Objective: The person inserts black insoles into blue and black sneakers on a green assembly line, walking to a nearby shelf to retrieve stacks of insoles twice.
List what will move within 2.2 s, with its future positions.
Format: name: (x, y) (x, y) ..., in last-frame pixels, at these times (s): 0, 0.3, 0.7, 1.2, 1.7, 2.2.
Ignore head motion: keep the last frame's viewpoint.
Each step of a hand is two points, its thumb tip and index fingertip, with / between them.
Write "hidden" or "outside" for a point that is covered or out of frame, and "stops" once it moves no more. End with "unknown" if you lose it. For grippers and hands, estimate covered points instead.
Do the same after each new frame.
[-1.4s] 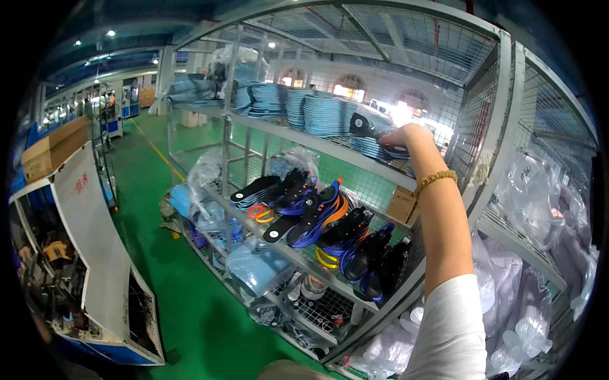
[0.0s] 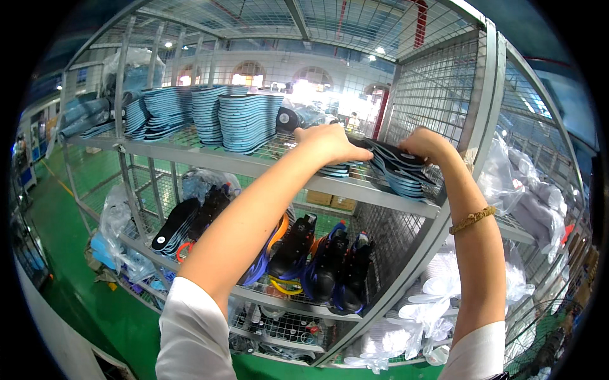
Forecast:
black insole with white sticker: (309, 130) (303, 125) (294, 115) (427, 366) hidden hidden
black insole with white sticker: (395, 153) (395, 152) (428, 131) (451, 379) hidden hidden
left hand: (367, 157)/(336, 143) (353, 140)/(328, 131) (319, 148)/(295, 116) outside unknown
right hand: (398, 150)/(408, 149) (388, 161)/(410, 154) (432, 198)/(459, 174) outside unknown

